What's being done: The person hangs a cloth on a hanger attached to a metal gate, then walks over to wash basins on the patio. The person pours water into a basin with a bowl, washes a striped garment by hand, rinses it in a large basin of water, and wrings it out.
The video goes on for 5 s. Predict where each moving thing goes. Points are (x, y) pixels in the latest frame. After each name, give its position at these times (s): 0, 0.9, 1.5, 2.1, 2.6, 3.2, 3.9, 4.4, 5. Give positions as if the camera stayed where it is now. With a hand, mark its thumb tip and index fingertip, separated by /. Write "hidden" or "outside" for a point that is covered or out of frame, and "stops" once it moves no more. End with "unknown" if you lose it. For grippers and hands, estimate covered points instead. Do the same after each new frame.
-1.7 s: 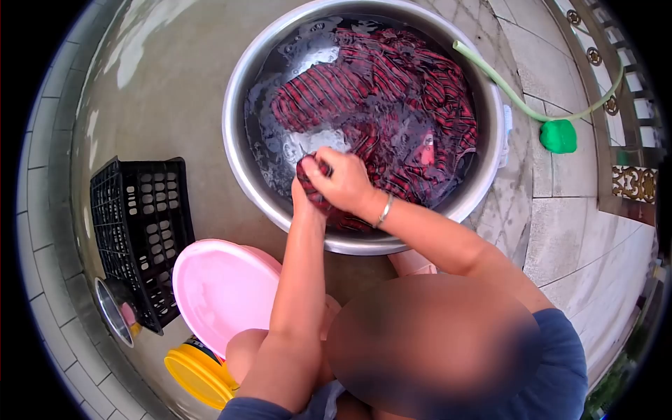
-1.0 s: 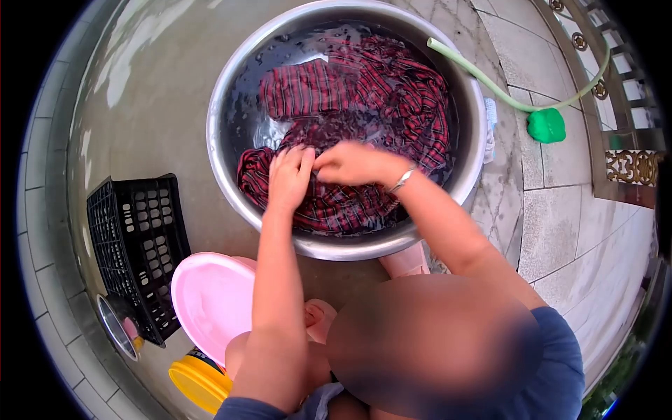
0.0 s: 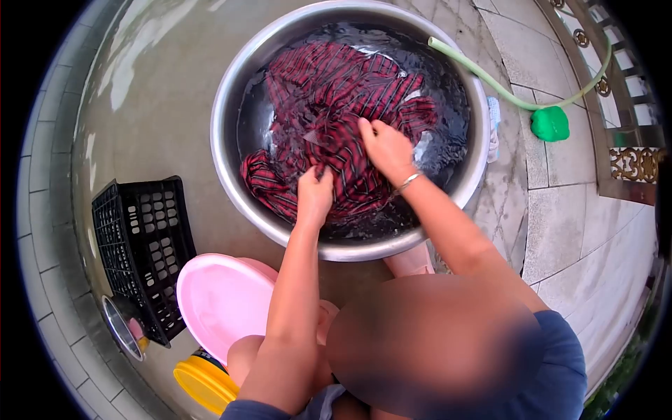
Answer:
red and black striped garment: (336, 126) (316, 134) (319, 147) (335, 147) (333, 129) (327, 118) (340, 129) (337, 123) (356, 140)
left hand: (329, 167)/(332, 163) (310, 158)/(322, 153) (312, 155)/(333, 171) (305, 151)/(304, 142) (284, 177)/(285, 169) (314, 174)/(309, 176) (340, 170)/(343, 182) (320, 178)/(322, 164) (331, 174)/(334, 163)
right hand: (362, 121)/(371, 137) (316, 149)/(327, 155) (344, 140)/(355, 135) (355, 77)/(362, 68) (354, 192)/(349, 178) (352, 154)/(360, 140) (400, 93)/(390, 72) (341, 209)/(329, 157) (331, 252)/(314, 231)

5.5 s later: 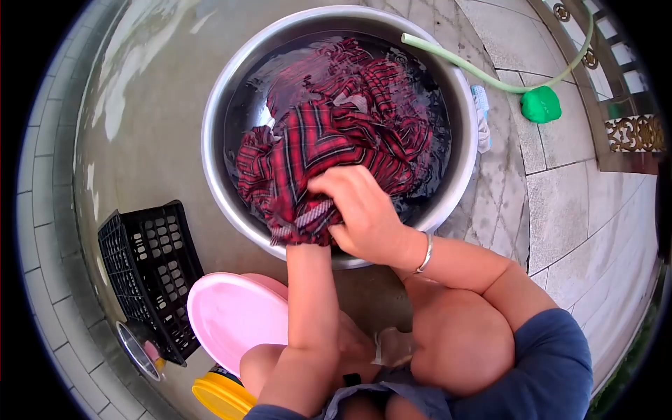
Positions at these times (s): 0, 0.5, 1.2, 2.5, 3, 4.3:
red and black striped garment: (334, 142) (334, 152) (299, 142) (307, 131) (322, 131) (323, 145)
left hand: (312, 170)/(316, 160) (299, 183)/(302, 165) (241, 136)/(245, 114) (312, 159)/(311, 140) (308, 139)/(314, 128) (337, 175)/(338, 156)
right hand: (338, 214)/(320, 186) (331, 256)/(314, 238) (312, 251)/(304, 220) (262, 156)/(261, 151) (307, 169)/(310, 147) (314, 193)/(309, 176)

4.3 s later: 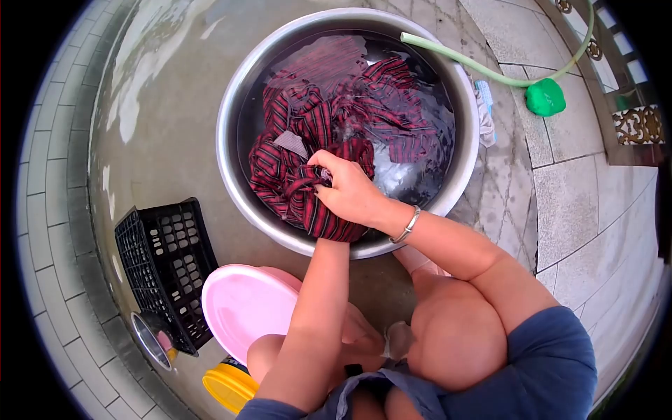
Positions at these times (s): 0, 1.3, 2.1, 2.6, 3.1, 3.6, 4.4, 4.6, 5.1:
red and black striped garment: (328, 142) (342, 135) (335, 141) (336, 140) (305, 145) (317, 144) (307, 184) (303, 182) (312, 166)
left hand: (342, 170)/(344, 152) (338, 164)/(333, 169) (241, 109)/(255, 113) (303, 171)/(287, 161) (195, 144)/(203, 133) (244, 162)/(239, 176) (268, 215)/(278, 199) (268, 213)/(277, 196) (268, 205)/(275, 189)
right hand: (319, 185)/(314, 170) (422, 98)/(398, 68) (342, 138)/(339, 117) (341, 131)/(342, 124) (304, 134)/(301, 112) (291, 181)/(288, 169) (285, 303)/(264, 291) (284, 302)/(261, 288) (283, 207)/(263, 192)

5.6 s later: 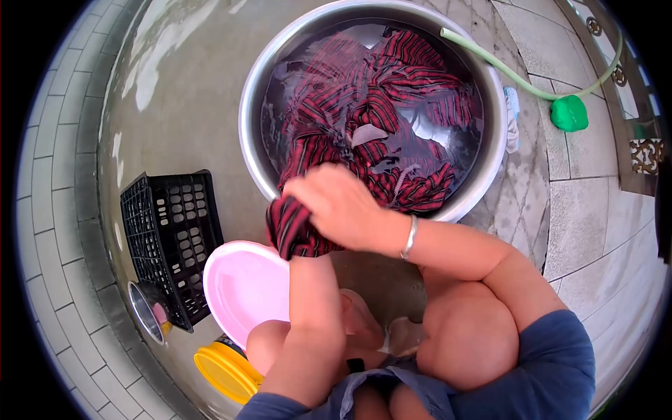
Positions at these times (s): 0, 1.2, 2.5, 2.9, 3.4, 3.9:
red and black striped garment: (357, 142) (360, 155) (367, 125) (374, 130) (332, 78) (206, 42)
left hand: (297, 182)/(303, 163) (317, 174)/(328, 157) (316, 186)/(303, 153) (327, 187)/(331, 167) (335, 131)/(316, 107) (190, 82)/(203, 76)
right hand: (316, 205)/(296, 193) (361, 174)/(348, 156) (415, 151)/(419, 120) (422, 142)/(412, 128) unknown

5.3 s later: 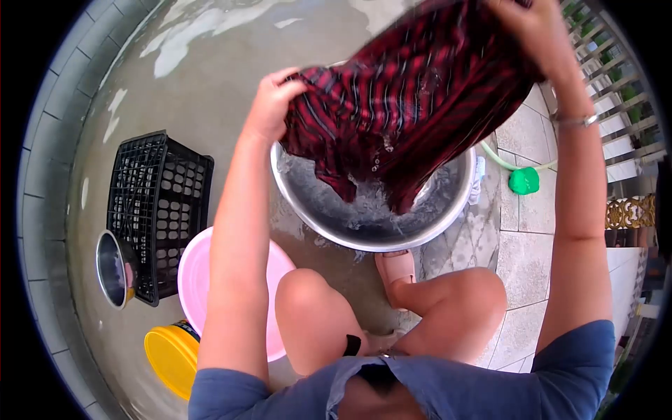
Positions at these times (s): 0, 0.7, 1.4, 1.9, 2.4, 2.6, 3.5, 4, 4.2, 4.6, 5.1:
red and black striped garment: (404, 105) (370, 149) (364, 170) (482, 3) hidden hidden outside hidden hidden hidden hidden
left hand: (308, 88)/(321, 73) (352, 173)/(344, 136) (348, 164)/(348, 158) outside/(489, 19) unknown
right hand: outside (382, 115)/(389, 102) (380, 148)/(382, 137) outside unknown

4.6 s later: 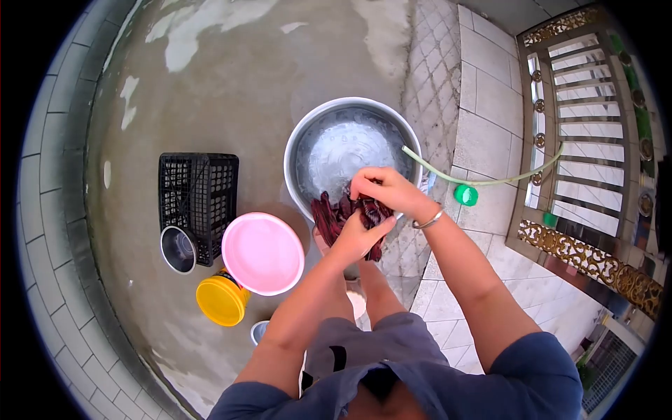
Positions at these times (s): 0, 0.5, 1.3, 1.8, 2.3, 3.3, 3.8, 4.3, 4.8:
red and black striped garment: (355, 217) (359, 238) (347, 218) (374, 223) (364, 236) (381, 245) (369, 235) (372, 251) (378, 246)
left hand: (392, 220)/(384, 219) (391, 273)/(389, 270) (365, 222)/(362, 223) (381, 281)/(381, 259) (362, 238)/(363, 230) (389, 268)/(388, 266) (375, 243)/(377, 244) (379, 225)/(404, 237) (388, 264)/(385, 264)
right hand: (354, 184)/(357, 197) (345, 226)/(339, 238) (384, 241)/(362, 246) (369, 212)/(374, 210) (374, 217)/(392, 212) (389, 208)/(376, 214) (374, 208)/(390, 215) (402, 230)/(378, 227) (389, 207)/(369, 215)

